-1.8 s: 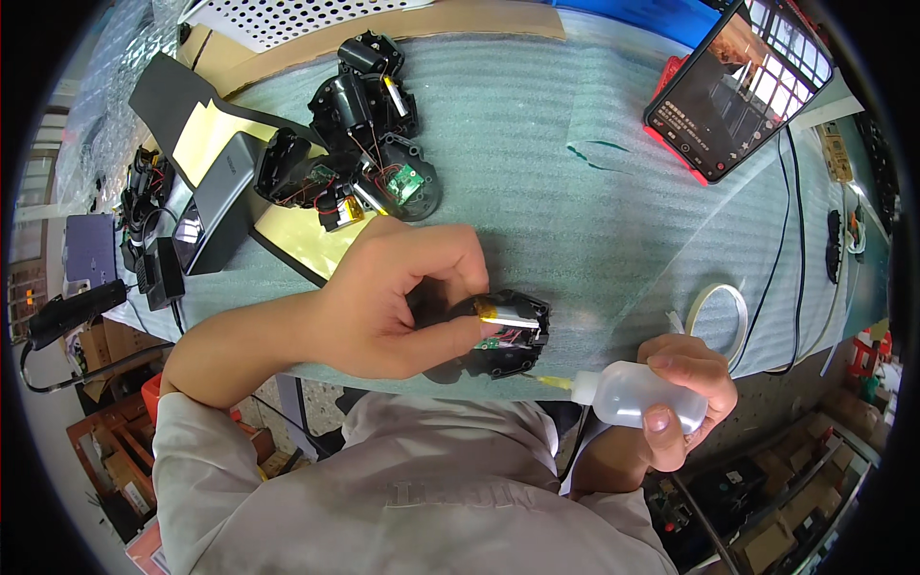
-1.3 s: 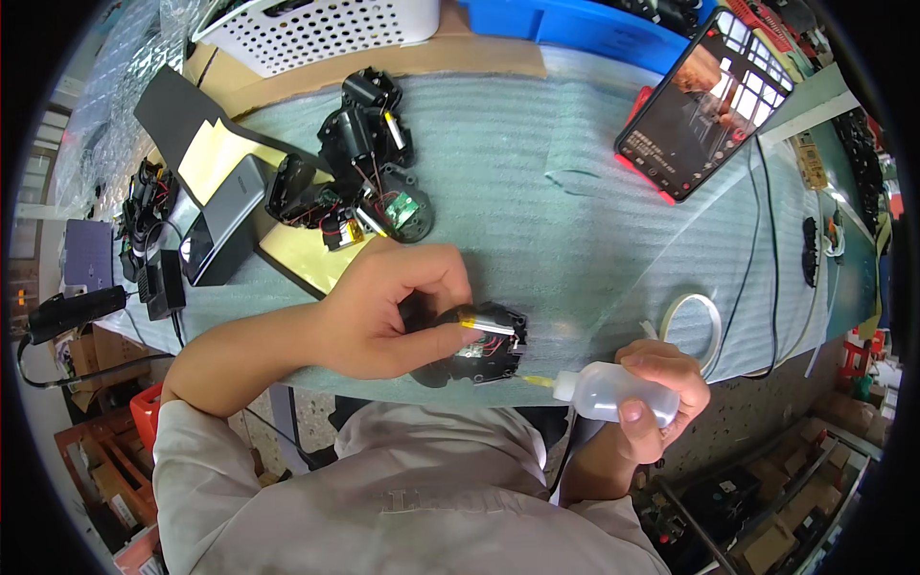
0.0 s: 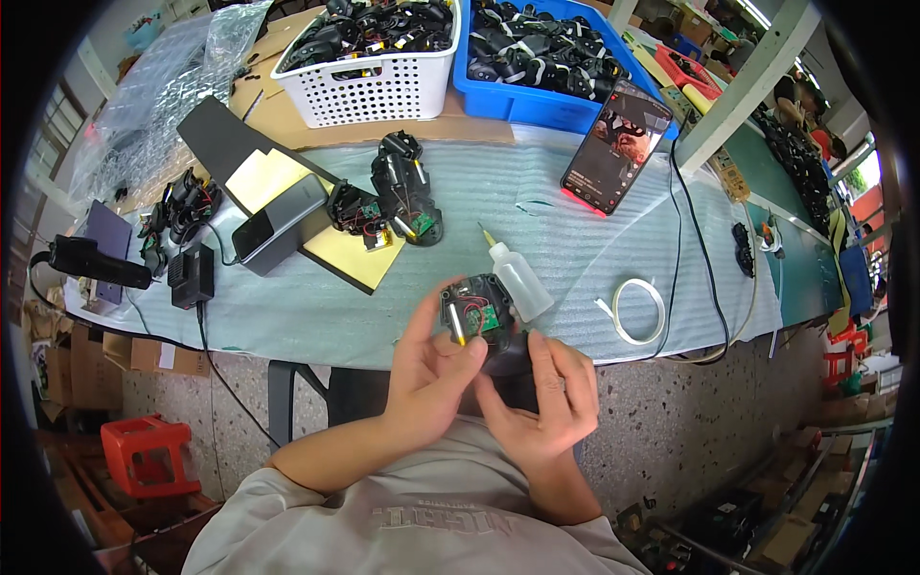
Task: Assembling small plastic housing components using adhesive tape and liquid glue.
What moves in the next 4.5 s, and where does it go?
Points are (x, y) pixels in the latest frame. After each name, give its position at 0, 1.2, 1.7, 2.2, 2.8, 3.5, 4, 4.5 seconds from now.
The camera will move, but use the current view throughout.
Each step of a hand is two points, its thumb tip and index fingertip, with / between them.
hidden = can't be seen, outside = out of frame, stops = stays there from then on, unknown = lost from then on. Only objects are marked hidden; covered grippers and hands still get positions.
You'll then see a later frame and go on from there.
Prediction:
black plastic housing: (482, 322) (493, 347) (514, 356) (508, 357) (502, 361) (478, 403) (485, 421) (481, 405)
left hand: (480, 344)/(463, 279) (394, 349)/(415, 293) unknown
right hand: (490, 371)/(535, 332) (500, 400)/(534, 327) (519, 419)/(562, 332) (521, 419)/(558, 331) (504, 429)/(540, 346) (489, 443)/(526, 380) (480, 452)/(516, 384) (470, 444)/(508, 367)

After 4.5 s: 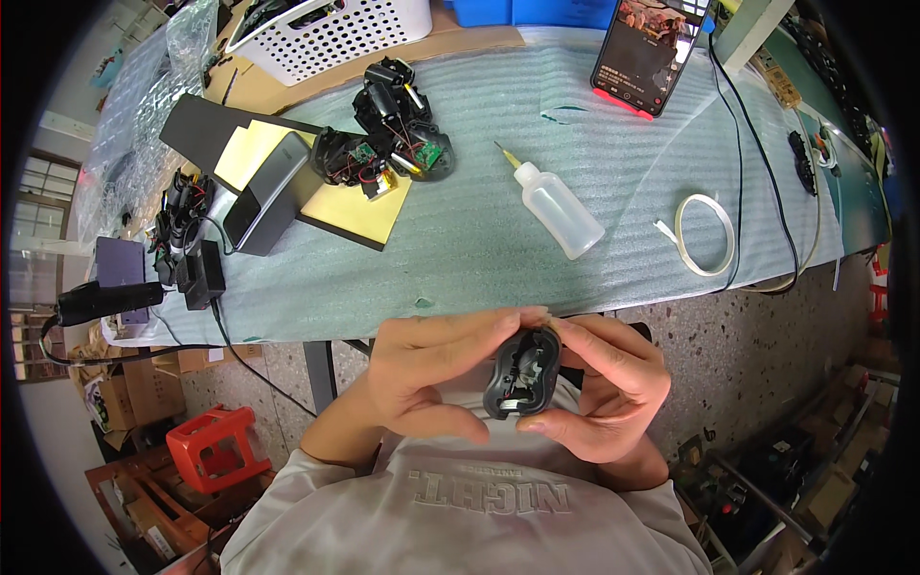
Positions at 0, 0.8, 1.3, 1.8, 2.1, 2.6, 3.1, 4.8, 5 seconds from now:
black plastic housing: (522, 374) (557, 325) (533, 342) (541, 369) (559, 357) (533, 345) (523, 357) (533, 288) (529, 302)
left hand: (504, 435)/(516, 318) (562, 398)/(544, 276) (523, 395)/(544, 306) (515, 437)/(549, 311) (513, 396)/(545, 307) (501, 396)/(516, 297) (494, 409)/(509, 307) (533, 347)/(504, 249) (530, 341)/(501, 249)
right hand: (512, 419)/(552, 324) (540, 365)/(579, 333) (558, 401)/(574, 401) (535, 410)/(578, 358) (543, 409)/(588, 318) (528, 401)/(564, 299) (516, 400)/(550, 315) (517, 346)/(558, 257) (508, 351)/(549, 280)

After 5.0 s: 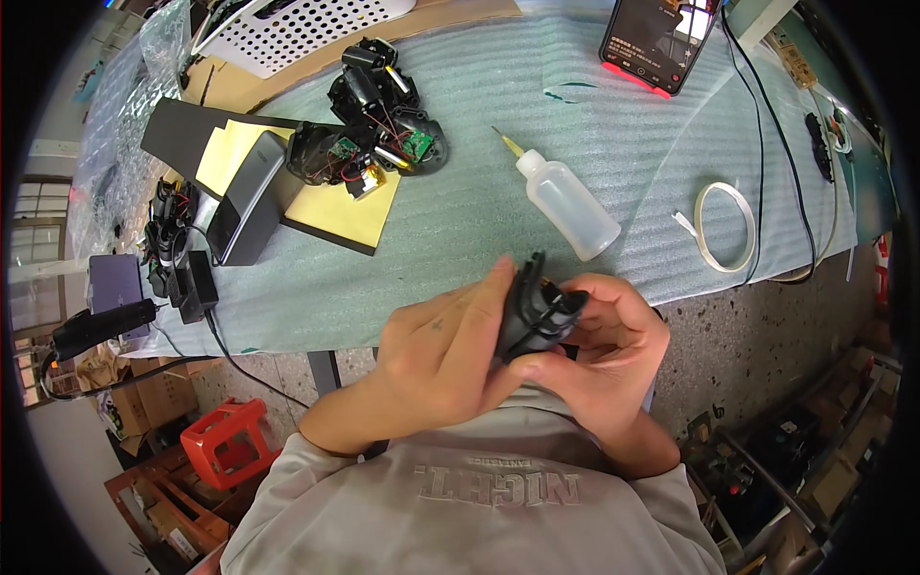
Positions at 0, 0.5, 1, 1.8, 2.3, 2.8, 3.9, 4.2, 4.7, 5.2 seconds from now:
black plastic housing: (538, 310) (543, 333) (562, 382) (571, 367) (567, 359) (545, 363) (512, 433) (539, 457) (576, 486) (539, 373)
left hand: (538, 349)/(505, 254) (541, 382)/(516, 306) (559, 425)/(559, 343) (555, 410)/(568, 317) (528, 384)/(567, 310) (517, 382)/(538, 311) (502, 366)/(495, 401) (619, 496)/(590, 474) (563, 512)/(562, 468) (418, 203)/(476, 318)
right hand: (515, 364)/(558, 283) (571, 373)/(615, 294) (558, 424)/(575, 325) (542, 413)/(599, 299) (531, 382)/(590, 293) (500, 404)/(569, 293) (548, 475)/(552, 394) (658, 484)/(594, 377) (678, 530)/(709, 416) (477, 390)/(548, 333)

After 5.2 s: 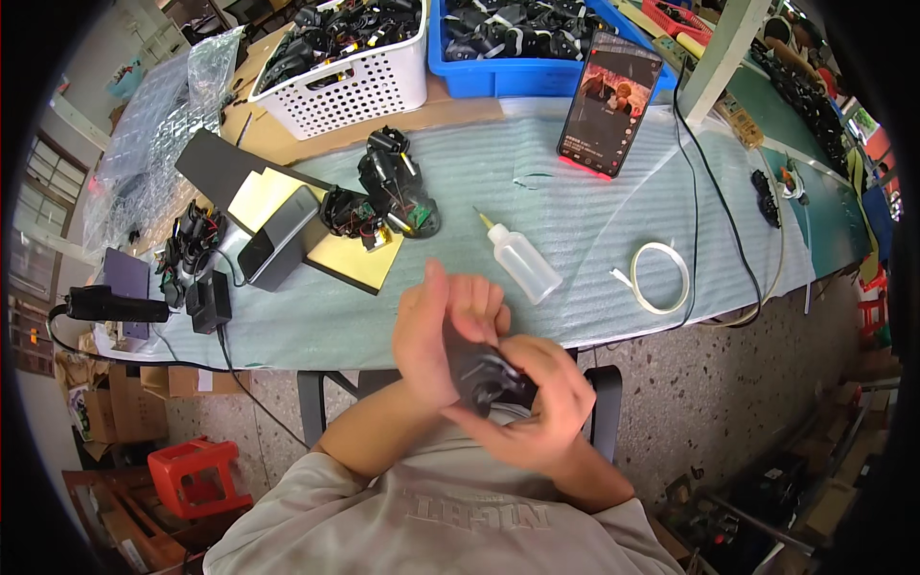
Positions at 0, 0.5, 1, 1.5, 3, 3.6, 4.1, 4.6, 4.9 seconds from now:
black plastic housing: (496, 381) (500, 363) (510, 348) (495, 366) (520, 346) (495, 320) (500, 319) stops
thin roll of white tape: (660, 277) (660, 277) (660, 277) (660, 277) (660, 277) (654, 281) (588, 308) (580, 295) (577, 293)
left hand: (419, 255)/(451, 336) (495, 332)/(513, 331) (492, 385)/(489, 317) (488, 389)/(477, 336) (511, 367)/(510, 312) (513, 343)/(501, 295) (518, 336)/(500, 290) (521, 341)/(502, 292) (522, 343)/(500, 296)
right hand: (450, 400)/(502, 349) (516, 377)/(503, 330) (500, 382)/(519, 312) (490, 393)/(499, 327) (518, 363)/(537, 314) (637, 311)/(646, 305) (547, 340)/(564, 342) (535, 333)/(554, 333) (532, 334)/(549, 341)

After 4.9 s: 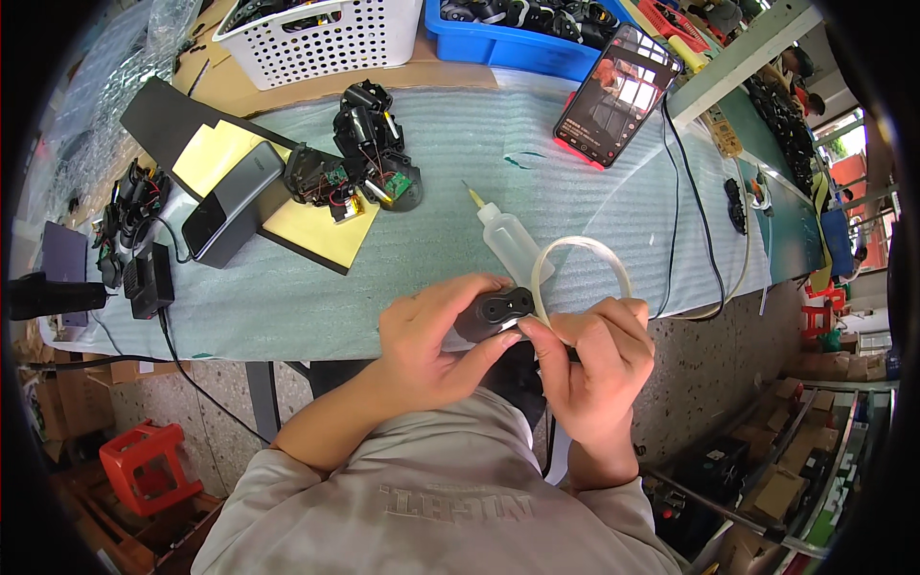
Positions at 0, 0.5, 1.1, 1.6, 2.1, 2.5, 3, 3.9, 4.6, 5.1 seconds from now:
black plastic housing: (493, 313) (473, 306) (475, 314) (489, 360) (487, 384) (496, 367) (505, 407) (513, 381) (516, 363) (518, 328)
thin roll of white tape: (581, 283) (558, 289) (601, 333) (601, 335) (585, 357) (595, 352) (598, 371) (593, 351) (609, 347) (606, 339)
left hand: (514, 331)/(497, 280) (489, 322)/(484, 274) (492, 312)/(493, 284) (482, 340)/(514, 330) (517, 450)/(515, 366) (530, 419)/(530, 332) (524, 385)/(548, 337) (492, 381)/(517, 317) (529, 342)/(541, 329) (515, 319)/(523, 288)
right hand: (528, 323)/(551, 332) (499, 322)/(528, 336) (590, 392)/(551, 344) (570, 400)/(543, 363) (550, 416)/(528, 394) (563, 404)/(542, 380) (566, 415)/(533, 397) (552, 398)/(539, 378) (579, 397)/(553, 357) (572, 381)/(548, 348)

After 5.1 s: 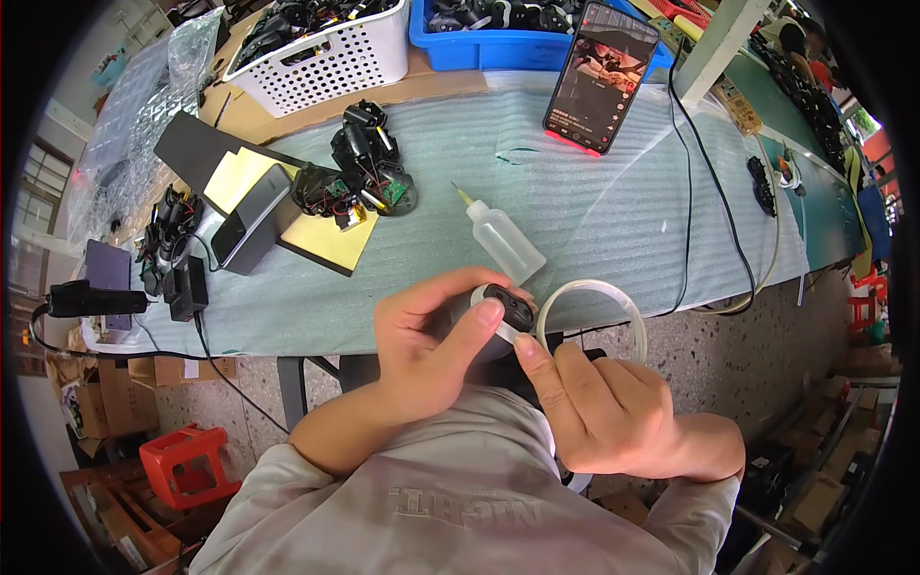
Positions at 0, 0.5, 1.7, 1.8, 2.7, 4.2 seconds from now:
black plastic housing: (496, 319) (480, 318) (491, 368) (498, 360) (476, 392) (486, 377)
thin roll of white tape: (592, 329) (594, 322) (597, 344) (594, 348) (582, 356) (587, 355)
left hand: (488, 309)/(504, 280) (452, 270)/(498, 276) (486, 340)/(527, 339) (490, 337)/(521, 325) (451, 385)/(530, 383) (477, 361)/(509, 341)
right hand: (567, 377)/(530, 339) (567, 365)/(534, 334) (544, 400)/(525, 382) (547, 395)/(530, 377) (538, 421)/(522, 392) (571, 418)/(537, 384)

